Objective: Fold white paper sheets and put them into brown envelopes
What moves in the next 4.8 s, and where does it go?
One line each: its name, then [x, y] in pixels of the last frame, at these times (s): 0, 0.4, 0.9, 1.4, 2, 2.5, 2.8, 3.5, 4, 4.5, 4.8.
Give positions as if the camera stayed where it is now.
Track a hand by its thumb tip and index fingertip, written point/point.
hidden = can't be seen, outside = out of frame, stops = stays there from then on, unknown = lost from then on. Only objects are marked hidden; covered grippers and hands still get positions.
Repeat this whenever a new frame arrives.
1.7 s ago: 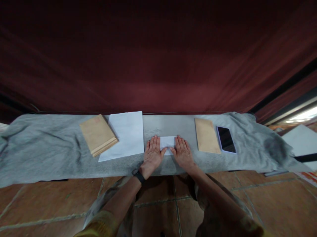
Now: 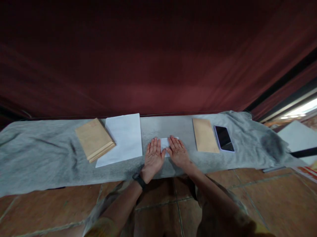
left hand: [163, 151]/[159, 141] [162, 151]/[157, 141] [166, 157]/[163, 146] [168, 156]/[164, 146] [164, 153]/[163, 142] [164, 157]/[163, 147] [161, 158]/[164, 151] [154, 142]/[154, 141] [154, 148]/[157, 139] [170, 155]/[168, 144] [166, 156]/[166, 144]
right hand: [167, 149]/[169, 140] [172, 149]/[174, 139] [172, 149]/[174, 139] [172, 149]/[174, 139] [168, 152]/[167, 143] [176, 150]/[177, 140] [179, 150]/[177, 141] [179, 144]/[177, 150] [179, 147]/[179, 149] [180, 146]/[180, 147] [166, 153]/[164, 144]

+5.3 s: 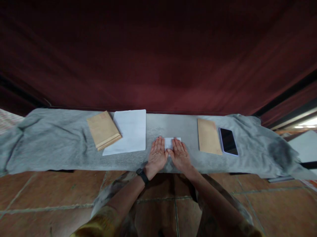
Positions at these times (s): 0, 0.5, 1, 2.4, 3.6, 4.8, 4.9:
left hand: [165, 151]/[163, 139] [163, 149]/[159, 139] [172, 160]/[171, 148] [170, 153]/[163, 141] [169, 154]/[168, 144] [160, 145]/[161, 137] [160, 144]/[161, 137]
right hand: [170, 151]/[172, 140] [175, 150]/[178, 140] [175, 150]/[178, 140] [178, 150]/[181, 140] [173, 153]/[176, 141] [180, 145]/[178, 138] [180, 145]/[176, 137]

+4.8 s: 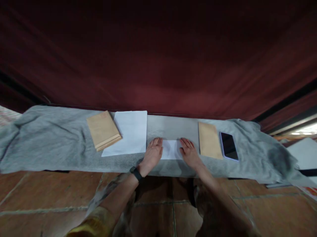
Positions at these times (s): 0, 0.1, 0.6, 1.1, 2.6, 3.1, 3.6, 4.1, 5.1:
folded white paper: [170, 149] [170, 149] [174, 140] [170, 150] [170, 152] [170, 151] [170, 151] [170, 152] [170, 144]
left hand: [161, 148]/[162, 140] [161, 147]/[162, 139] [166, 145]/[169, 147] [162, 159]/[166, 160] [167, 153]/[160, 142] [166, 153]/[160, 142] [166, 155]/[160, 143] [165, 162]/[171, 154] unknown
right hand: [181, 148]/[179, 140] [181, 148]/[177, 140] [185, 141]/[180, 137] [185, 160]/[178, 158] [178, 154]/[183, 144] [171, 156]/[175, 145] [183, 153]/[180, 146] [188, 154]/[180, 146] [181, 148]/[180, 152]

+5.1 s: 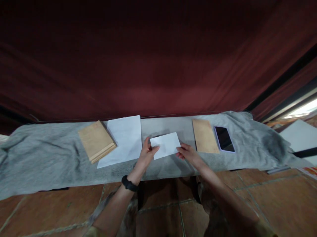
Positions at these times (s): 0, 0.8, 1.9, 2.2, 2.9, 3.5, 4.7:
right hand: [177, 148]/[177, 152] [180, 154]/[179, 146] [168, 156]/[169, 144] [173, 153]/[175, 142] [176, 153]/[177, 143] [166, 154]/[166, 145] [177, 151]/[177, 141]

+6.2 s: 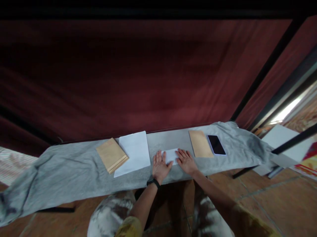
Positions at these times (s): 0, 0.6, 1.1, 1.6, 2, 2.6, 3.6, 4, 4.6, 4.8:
left hand: [171, 162]/[164, 153] [171, 162]/[164, 152] [171, 162]/[165, 153] [167, 162]/[164, 153] [167, 161]/[162, 154] [170, 161]/[167, 153] [168, 161]/[163, 153] [173, 164]/[172, 156] [166, 157]/[166, 149] [165, 158]/[166, 152]
right hand: [177, 159]/[176, 152] [178, 159]/[176, 152] [178, 159]/[176, 152] [170, 162]/[171, 154] [178, 161]/[179, 153] [175, 159]/[176, 151] [177, 159]/[178, 151] [175, 160]/[174, 153] [177, 155]/[173, 149] [177, 154]/[172, 147]

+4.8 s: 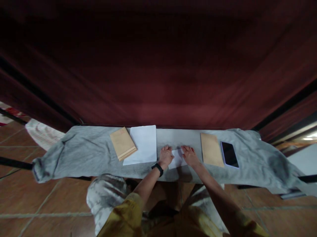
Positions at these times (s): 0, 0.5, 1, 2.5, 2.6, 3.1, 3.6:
folded white paper: [176, 158] [177, 151] [178, 156] stops
left hand: [172, 157]/[173, 151] [170, 144]/[172, 147] [171, 157]/[167, 147] [178, 163]/[178, 153] [177, 159]/[178, 151] [176, 158]/[177, 150] [176, 163]/[173, 153]
right hand: [184, 155]/[180, 147] [181, 157]/[179, 152] [187, 158]/[188, 152] [189, 167]/[188, 158] [189, 165]/[189, 156] [185, 163]/[187, 154] [185, 163]/[187, 154]

